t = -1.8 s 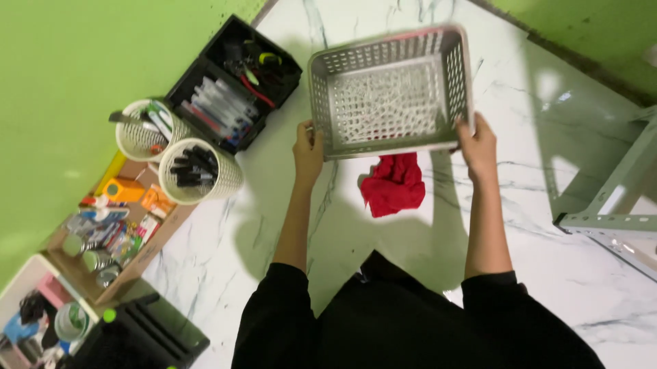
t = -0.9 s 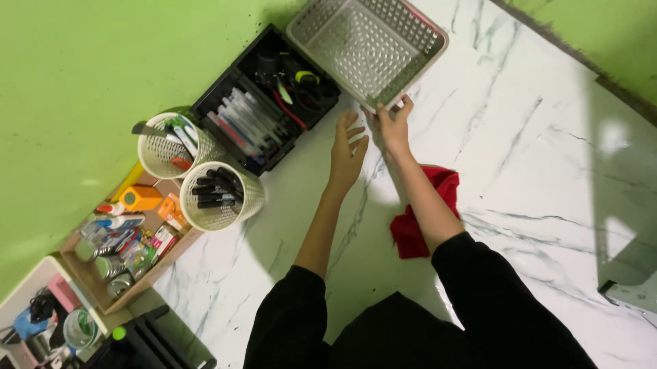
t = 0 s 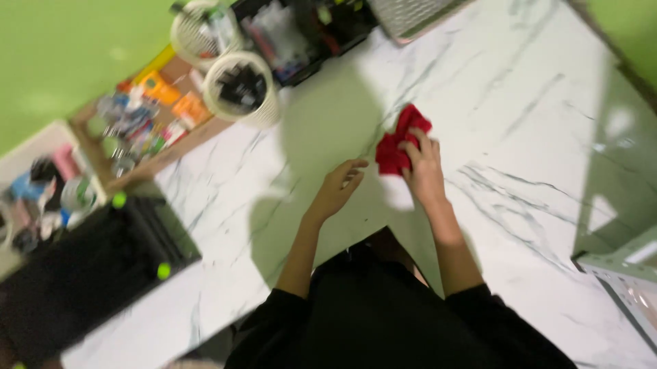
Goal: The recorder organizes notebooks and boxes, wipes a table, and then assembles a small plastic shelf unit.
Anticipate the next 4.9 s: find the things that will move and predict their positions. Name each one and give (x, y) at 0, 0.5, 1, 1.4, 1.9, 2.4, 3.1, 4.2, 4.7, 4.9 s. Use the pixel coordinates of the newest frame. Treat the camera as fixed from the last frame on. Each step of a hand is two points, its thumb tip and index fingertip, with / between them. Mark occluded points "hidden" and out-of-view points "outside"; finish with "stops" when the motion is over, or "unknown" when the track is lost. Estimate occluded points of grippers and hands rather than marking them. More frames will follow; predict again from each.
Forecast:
red cloth: (402, 141) (343, 113) (349, 103) stops
black tray with green corner caps and rods: (90, 277) (90, 277) (90, 277) (95, 270) (98, 263) (100, 261) (91, 259) (289, 200) (296, 188) (299, 174)
left hand: (361, 175)/(365, 163) (280, 222)/(278, 207) (141, 302)/(140, 291) (90, 350)/(79, 345) (79, 334)/(88, 336) (78, 329)/(83, 332) (67, 330)/(51, 326) (266, 266)/(265, 278) (279, 253)/(288, 258) (273, 236)/(282, 232)
right hand: (406, 170)/(402, 147) (323, 145)/(314, 126) (183, 278)/(166, 257) (162, 256)/(162, 233) (167, 247)/(168, 238) (174, 241)/(168, 232) (179, 239)/(171, 228) (375, 198)/(362, 182) (376, 174)/(368, 165) (379, 164)/(373, 156)

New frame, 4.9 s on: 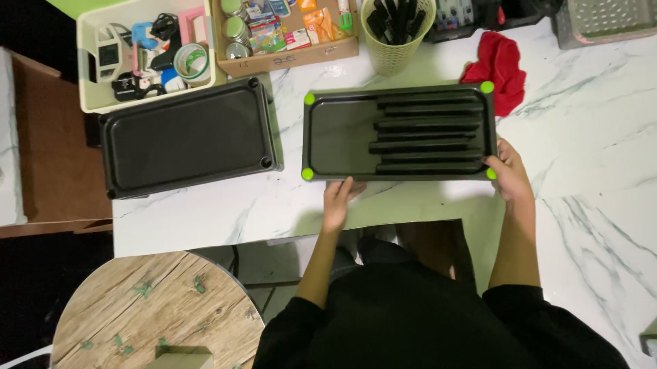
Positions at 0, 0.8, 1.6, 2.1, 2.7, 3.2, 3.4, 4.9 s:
black tray with green corner caps and rods: (399, 133) (378, 121) (373, 118) stops
left hand: (349, 180)/(357, 181) (331, 174)/(344, 178) (204, 188)/(213, 181) (277, 181)/(282, 174) (327, 177)/(332, 168) (317, 166)/(319, 157) (234, 177)/(240, 173) (162, 178)/(165, 186)
right hand: (485, 159)/(483, 148) (462, 129)/(474, 111) (251, 171)/(244, 149) (299, 173)/(298, 163) (368, 168)/(367, 149) (324, 172)/(318, 150) (277, 158)/(277, 141) (267, 142)/(276, 135)

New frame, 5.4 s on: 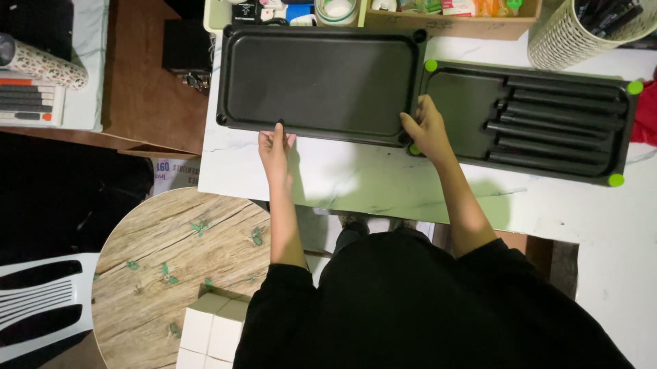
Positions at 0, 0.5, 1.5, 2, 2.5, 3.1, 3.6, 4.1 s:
plain black plastic tray: (320, 86) (320, 88) (318, 81) (408, 101) (634, 188) outside outside outside
left hand: (277, 125)/(277, 136) (276, 126)/(276, 129) (230, 108)/(224, 110) (285, 116)/(282, 115) (469, 165)/(464, 156) (619, 231)/(616, 223) (624, 219)/(622, 208) outside
right hand: (402, 115)/(414, 110) (406, 115)/(412, 111) (410, 110)/(410, 101) (498, 154)/(501, 151) outside outside outside outside

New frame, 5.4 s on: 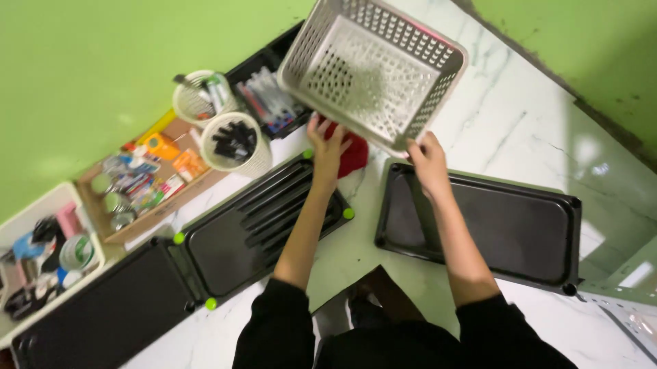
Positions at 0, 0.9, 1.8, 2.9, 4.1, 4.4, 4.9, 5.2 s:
gray perforated plastic basket: (372, 72) outside outside outside stops
left hand: (338, 128)/(317, 115) outside outside outside outside outside outside outside
right hand: (409, 141)/(408, 145) outside outside outside outside outside outside outside

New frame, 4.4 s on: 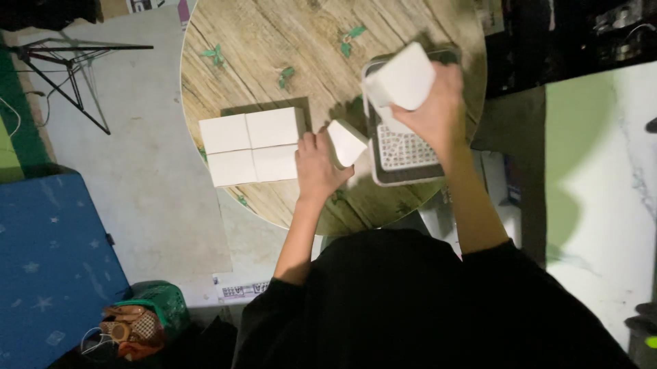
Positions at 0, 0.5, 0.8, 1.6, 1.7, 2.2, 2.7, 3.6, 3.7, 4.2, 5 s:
small white box: (402, 80) (443, 80) (437, 76) (434, 84) stops
small white box: (344, 142) (402, 96) (399, 85) (398, 89) (398, 89) (396, 93) stops
left hand: (350, 169)/(324, 133) (414, 109)/(377, 62) (417, 95)/(373, 67) (409, 81)/(389, 57) (412, 80)/(391, 57) (407, 84)/(386, 62) (305, 146)/(279, 120) (275, 189)/(263, 154) (276, 187)/(264, 152) (280, 191)/(267, 154) (279, 187)/(269, 151)
right hand: (397, 113)/(427, 66) (429, 94)/(472, 76) (423, 89)/(465, 74) (427, 87)/(446, 63) (429, 88)/(445, 65) (430, 89)/(441, 71) (315, 150)/(311, 128) (275, 149)/(259, 128) (276, 149)/(259, 127) (278, 154)/(260, 127) (289, 149)/(265, 115)

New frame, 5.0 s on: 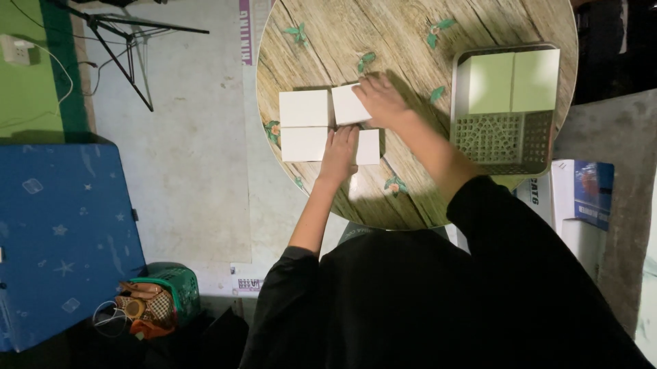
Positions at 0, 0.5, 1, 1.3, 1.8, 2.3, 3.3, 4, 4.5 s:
small white box: (354, 104) (379, 97) (535, 135) (550, 138) (546, 133) (534, 135) (528, 136) (538, 135) (532, 139)
small white box: (357, 147) (369, 145) (425, 140) (481, 142) (499, 136) (493, 137) (492, 133) (497, 135) (489, 137)
left hand: (354, 165)/(355, 125) (362, 169)/(358, 134) (437, 158)/(403, 117) (490, 160)/(460, 104) (525, 149)/(484, 108) (525, 149)/(482, 118) (520, 140)/(497, 98) (524, 129)/(518, 99) (522, 134)/(514, 105)
right hand: (371, 127)/(354, 89) (391, 125)/(395, 83) (519, 157)/(578, 130) (542, 157)/(600, 131) (537, 152)/(588, 132) (517, 147)/(565, 132) (510, 143)/(564, 117) (519, 138)/(554, 109) (523, 128)/(544, 103)

